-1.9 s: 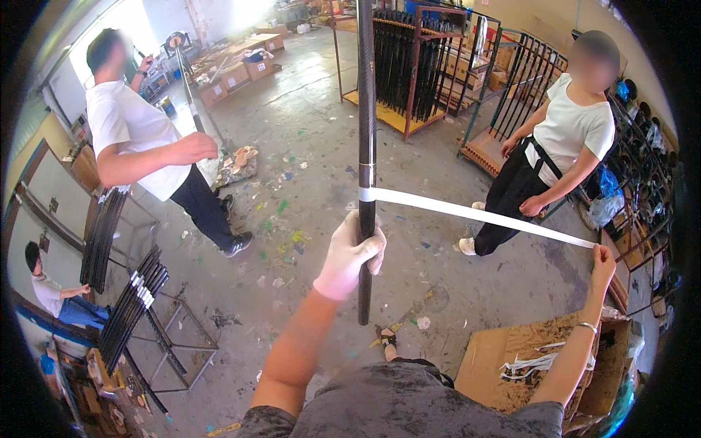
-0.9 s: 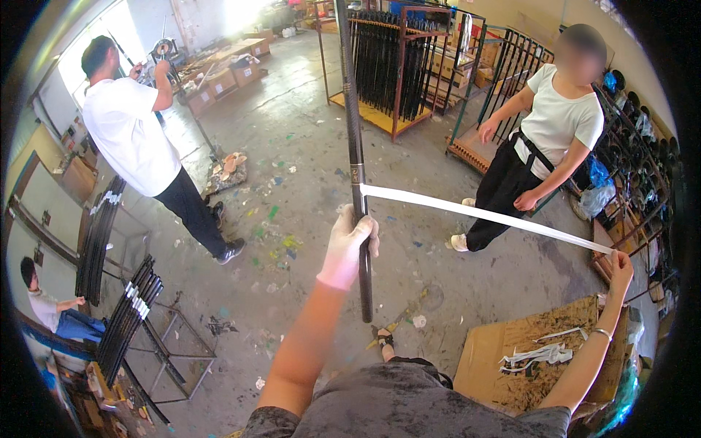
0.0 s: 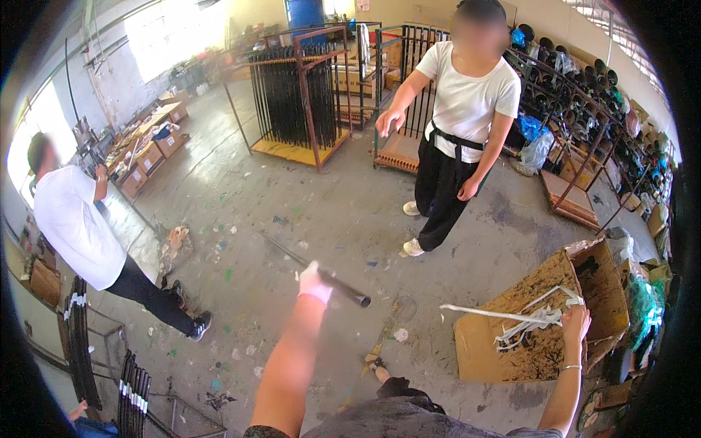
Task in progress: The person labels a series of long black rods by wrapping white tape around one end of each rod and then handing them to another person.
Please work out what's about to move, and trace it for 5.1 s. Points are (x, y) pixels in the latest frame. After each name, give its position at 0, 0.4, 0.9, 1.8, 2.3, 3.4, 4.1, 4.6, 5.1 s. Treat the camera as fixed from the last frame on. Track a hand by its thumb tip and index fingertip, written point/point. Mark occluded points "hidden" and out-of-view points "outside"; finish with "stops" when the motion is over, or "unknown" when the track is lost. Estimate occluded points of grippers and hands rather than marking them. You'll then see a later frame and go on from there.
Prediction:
long black rod: (311, 268) (376, 206) (395, 138) hidden hidden hidden hidden hidden hidden
white tape strip: (509, 316) (543, 318) (545, 318) hidden hidden hidden hidden hidden hidden
long black rod: hidden hidden hidden hidden hidden (81, 256) (81, 256) (130, 192) (163, 260)
white tape strip: hidden hidden hidden hidden hidden (102, 254) (102, 254) (133, 243) (192, 268)
left hand: (313, 260)/(317, 265) (369, 200)/(373, 202) (392, 174)/(398, 178) (291, 400)/(293, 395) (278, 403)/(288, 397) (290, 395)/(297, 390) (206, 355)/(181, 346) (148, 273)/(145, 276) (221, 298)/(230, 294)
right hand: (569, 316)/(572, 316) (581, 318)/(583, 317) (586, 313)/(588, 313) (430, 367)/(434, 363) (413, 341)/(417, 341) (425, 340)/(426, 338) (415, 348)/(417, 350) (433, 349)/(437, 352) (265, 284)/(259, 275)

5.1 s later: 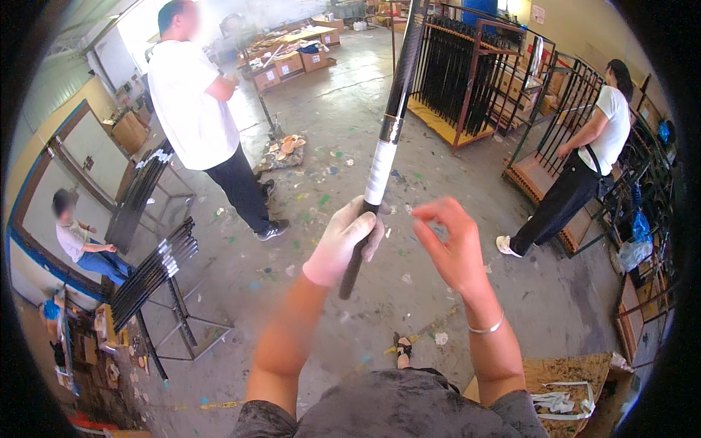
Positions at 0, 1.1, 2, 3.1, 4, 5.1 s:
long black rod: (387, 148) (397, 189) (436, 175) (446, 169) (453, 200) (521, 215)
white tape strip: (379, 173) (390, 229) (514, 234) (535, 239) (576, 344) hidden
left hand: (377, 217)/(383, 217) (398, 265)/(401, 249) (428, 258)/(423, 241) (437, 225)/(439, 228) (438, 219)/(440, 230) (526, 204)/(534, 201)
right hand: (423, 226)/(422, 216) (421, 264)/(423, 244) (610, 276)/(609, 280) (635, 304)/(633, 308) (586, 365)/(588, 367) (585, 382)/(588, 384)

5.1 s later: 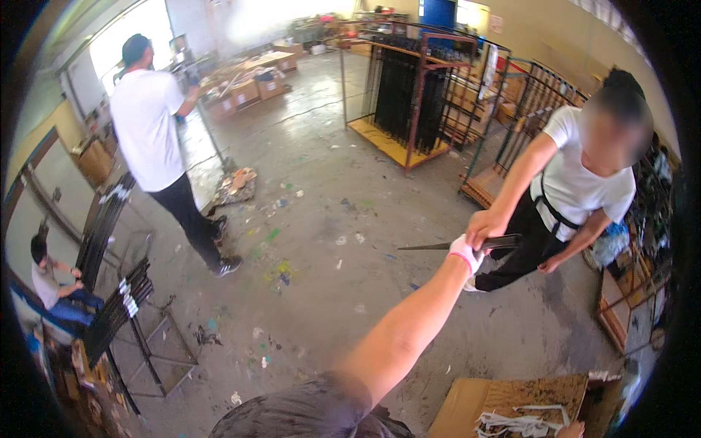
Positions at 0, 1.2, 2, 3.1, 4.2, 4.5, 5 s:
long black rod: hidden hidden (74, 203) (74, 203) (177, 147) (93, 309) (102, 335)
white tape strip: hidden hidden hidden (145, 143) (266, 146) (285, 213) (277, 244)
left hand: (469, 231)/(478, 226) (257, 404)/(260, 400) (252, 392)/(265, 388) (263, 387)/(273, 385) (232, 214)/(234, 211) (274, 293)/(278, 284) (260, 308)/(277, 295)
right hand: (561, 401)/(564, 403) (413, 363)/(414, 365) (399, 386)/(403, 386) (416, 385)/(420, 385) (420, 376)/(424, 377) (313, 297)/(315, 282) (274, 303)/(272, 297)

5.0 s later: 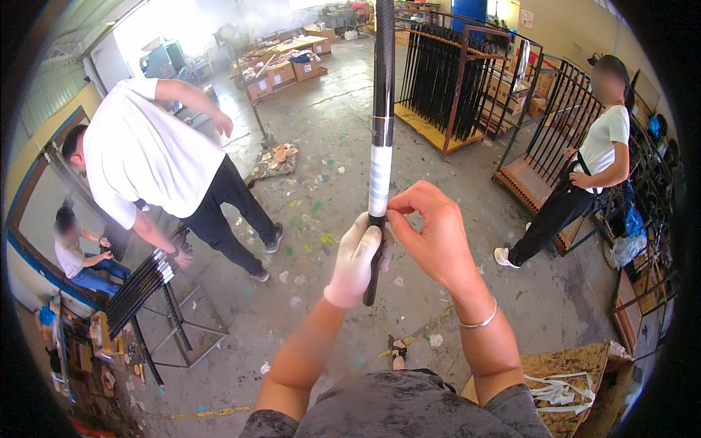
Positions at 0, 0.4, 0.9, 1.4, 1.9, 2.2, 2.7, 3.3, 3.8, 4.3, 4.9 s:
long black rod: (381, 151) (361, 168) (374, 167) (367, 165) (421, 159) (446, 163) (455, 167) (416, 187) (458, 237) (524, 220) (542, 205)
white tape strip: (379, 182) (373, 208) (379, 220) (489, 227) (518, 236) (525, 243) (526, 254) (555, 325) (567, 375) (565, 371) (571, 383)
left hand: (377, 228)/(386, 221) (386, 246)/(394, 230) (392, 257)/(396, 238) (385, 256)/(386, 251) (413, 232)/(414, 234) (421, 224)/(424, 229) (425, 225)/(430, 231) (400, 236)/(398, 243) (432, 229)/(434, 238) (499, 213)/(500, 218) (510, 204)/(514, 202)
right hand: (399, 217)/(400, 210) (419, 231)/(423, 227) (406, 236)/(411, 232) (600, 257)/(600, 261) (625, 290)/(623, 294) (632, 304)/(630, 306) (630, 317)/(628, 320) (608, 347)/(607, 351) (567, 388)/(569, 390) (573, 386)/(576, 387) (553, 384)/(556, 384)

